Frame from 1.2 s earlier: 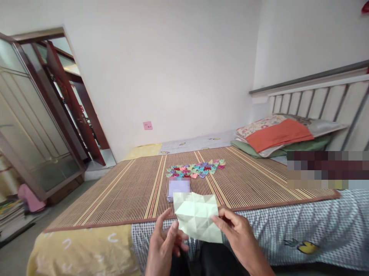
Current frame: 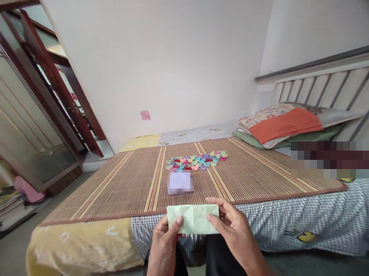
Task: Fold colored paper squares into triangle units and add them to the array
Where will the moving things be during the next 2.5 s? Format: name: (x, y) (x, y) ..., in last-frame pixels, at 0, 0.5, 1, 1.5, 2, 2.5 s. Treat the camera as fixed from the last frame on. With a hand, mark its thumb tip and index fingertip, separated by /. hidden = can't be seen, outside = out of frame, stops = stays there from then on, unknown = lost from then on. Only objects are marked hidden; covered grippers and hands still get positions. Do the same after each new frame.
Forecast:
light green paper square: (193, 219) (197, 222) (200, 218) (206, 217) (208, 211) (203, 215)
left hand: (183, 215)/(186, 215) (188, 218)/(189, 216) (200, 218)/(197, 226) (190, 207)/(197, 210) (196, 213)/(191, 217) (193, 210)/(191, 227)
right hand: (206, 213)/(206, 202) (205, 211)/(210, 220) (206, 207)/(219, 219) (213, 206)/(221, 220) (212, 204)/(215, 212) (206, 209)/(211, 218)

